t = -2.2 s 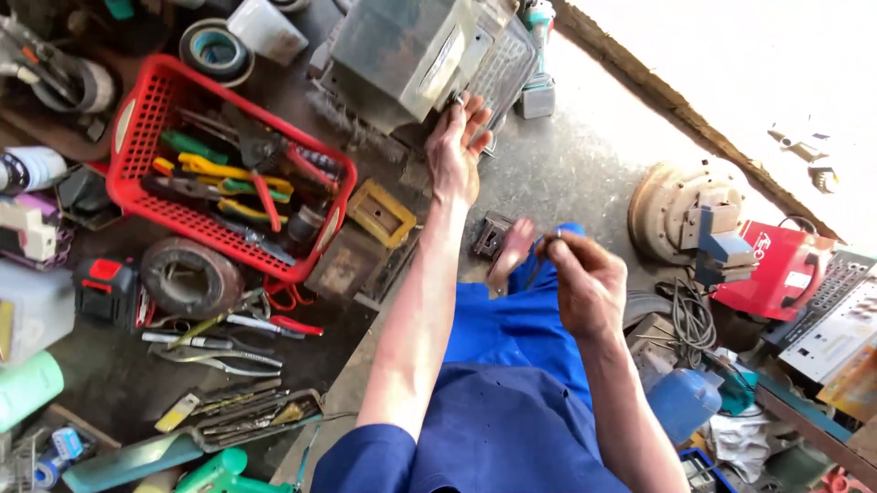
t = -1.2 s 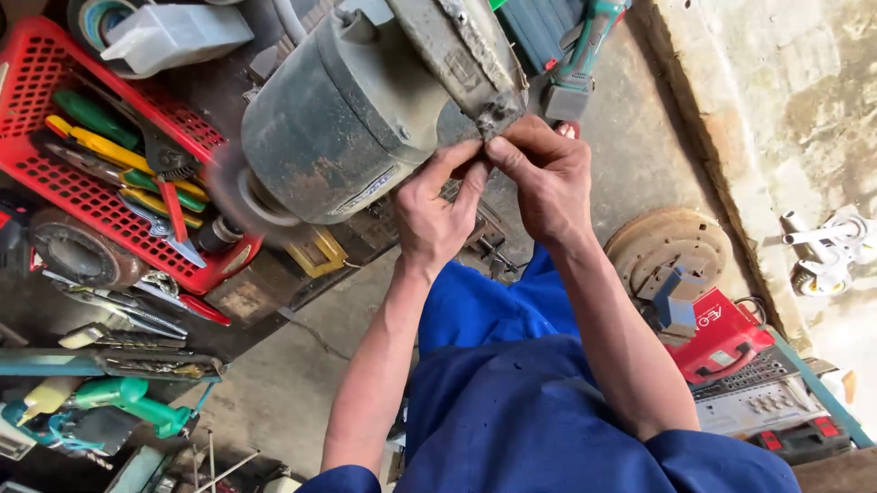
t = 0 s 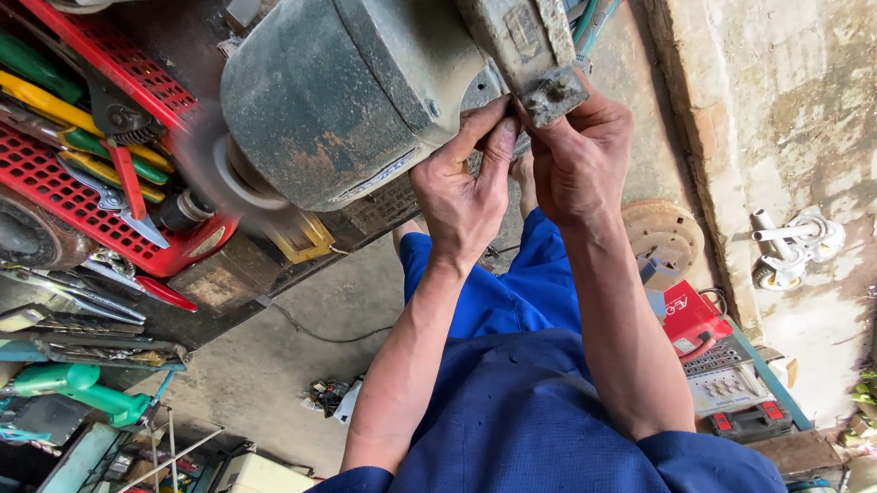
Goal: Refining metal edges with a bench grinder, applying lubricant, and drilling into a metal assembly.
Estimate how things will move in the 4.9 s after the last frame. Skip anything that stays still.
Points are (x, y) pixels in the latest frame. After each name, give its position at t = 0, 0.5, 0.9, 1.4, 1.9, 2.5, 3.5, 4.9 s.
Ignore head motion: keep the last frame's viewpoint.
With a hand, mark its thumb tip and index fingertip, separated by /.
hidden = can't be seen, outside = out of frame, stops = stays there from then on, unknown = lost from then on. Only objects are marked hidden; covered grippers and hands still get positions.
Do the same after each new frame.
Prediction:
right hand: (520, 100)/(519, 81) (515, 100)/(524, 105) (516, 99)/(525, 109) (516, 95)/(525, 96) (521, 91)/(525, 87) (546, 116)/(538, 88) (513, 97)/(522, 83) (542, 111)/(538, 85)

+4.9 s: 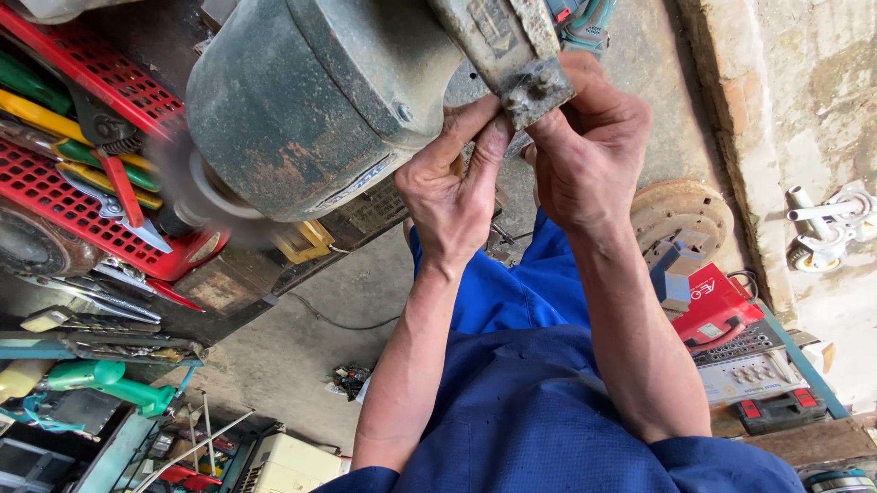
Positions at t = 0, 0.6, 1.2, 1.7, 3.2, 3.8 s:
left hand: (502, 125)/(498, 97) (516, 133)/(511, 120) (504, 126)/(505, 98) (504, 125)/(503, 98) (525, 144)/(522, 127) (511, 145)/(515, 126)
right hand: (531, 106)/(528, 76) (538, 120)/(532, 99) (516, 100)/(519, 86) (513, 91)/(520, 86) (548, 137)/(543, 111) (526, 130)/(525, 112)

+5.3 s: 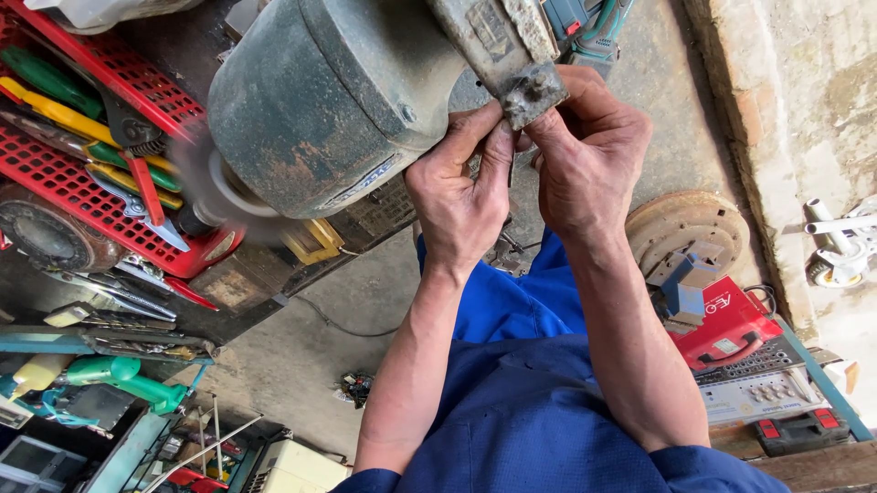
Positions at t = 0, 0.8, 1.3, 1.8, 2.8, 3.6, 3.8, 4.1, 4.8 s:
left hand: (510, 122)/(517, 110) (507, 119)/(519, 113) (506, 123)/(522, 119) (524, 140)/(523, 127) (504, 124)/(518, 121) (505, 122)/(520, 138) (505, 125)/(520, 136) (508, 129)/(515, 118) (513, 133)/(511, 114)
right hand: (522, 97)/(523, 92) (520, 98)/(521, 93) (521, 95)/(520, 91) (554, 129)/(540, 104) (519, 94)/(518, 94) (520, 93)/(517, 98) (523, 93)/(522, 88) (529, 102)/(528, 85) (530, 114)/(529, 102)

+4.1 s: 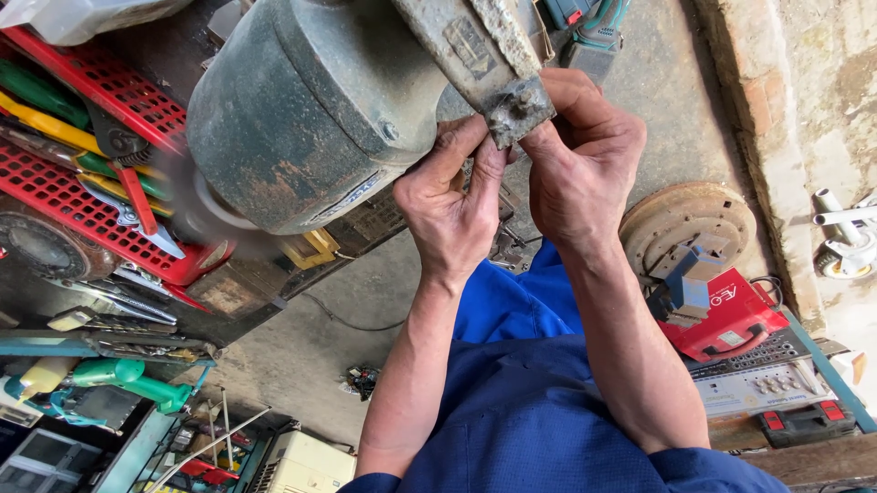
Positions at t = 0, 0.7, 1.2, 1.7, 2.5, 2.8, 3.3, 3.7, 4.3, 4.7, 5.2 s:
left hand: (498, 138)/(506, 126) (503, 142)/(501, 123) (497, 137)/(499, 117) (494, 139)/(496, 118) (492, 138)/(500, 123) (491, 139)/(499, 121) (490, 135)/(503, 127) (493, 148)/(491, 119) (515, 182)/(507, 167) (518, 172)/(512, 153) (496, 146)/(508, 132)
right hand: (518, 111)/(518, 91) (521, 122)/(519, 109) (512, 111)/(515, 96) (508, 107)/(508, 102) (506, 102)/(503, 101) (504, 102)/(503, 101) (502, 100)/(502, 103) (512, 111)/(511, 103) (533, 174)/(522, 154) (527, 154)/(524, 141) (508, 113)/(507, 113)

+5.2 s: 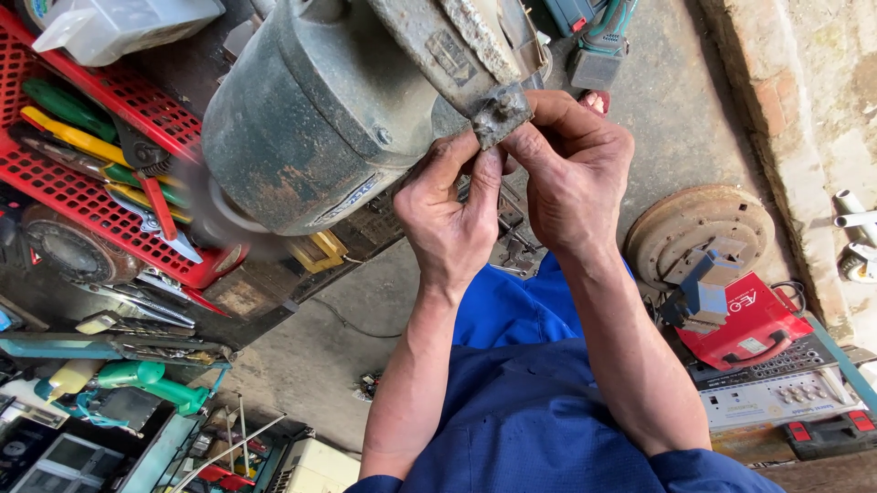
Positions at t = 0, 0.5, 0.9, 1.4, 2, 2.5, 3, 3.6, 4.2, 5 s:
left hand: (488, 148)/(500, 134) (492, 149)/(494, 125) (492, 149)/(494, 128) (490, 153)/(495, 122) (492, 150)/(502, 130) (487, 154)/(504, 155) (509, 157)/(508, 135) (482, 143)/(483, 118) (487, 143)/(488, 116) (482, 136)/(493, 109)
right hand: (500, 117)/(500, 117) (506, 123)/(507, 108) (506, 125)/(502, 105) (496, 130)/(504, 107) (494, 129)/(504, 105) (494, 135)/(514, 113) (489, 135)/(516, 120) (495, 116)/(496, 99) stops

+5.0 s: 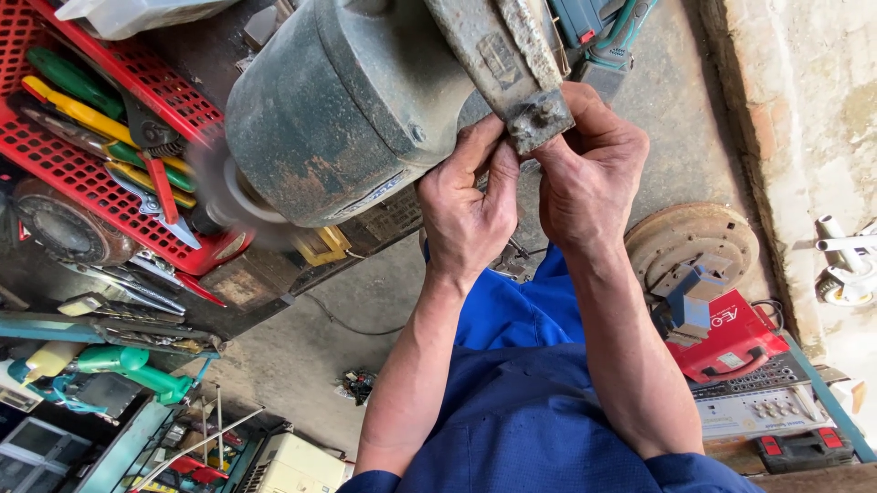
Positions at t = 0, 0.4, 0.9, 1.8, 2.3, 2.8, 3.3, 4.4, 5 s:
small dark metal drill bit: hidden hidden hidden hidden hidden hidden (537, 150) (536, 178) (565, 246)
left hand: (507, 140)/(518, 114) (503, 140)/(516, 113) (505, 140)/(518, 118) (504, 142)/(517, 120) (509, 143)/(518, 121) (522, 163)/(525, 139) (524, 162)/(533, 142) (535, 205)/(536, 185) (418, 189)/(431, 206)
right hand: (519, 116)/(526, 100) (518, 118)/(530, 97) (525, 116)/(532, 94) (520, 116)/(523, 99) (523, 115)/(527, 105) (542, 157)/(545, 134) (537, 148)/(542, 135) (543, 179)/(545, 170) (553, 247)/(551, 235)

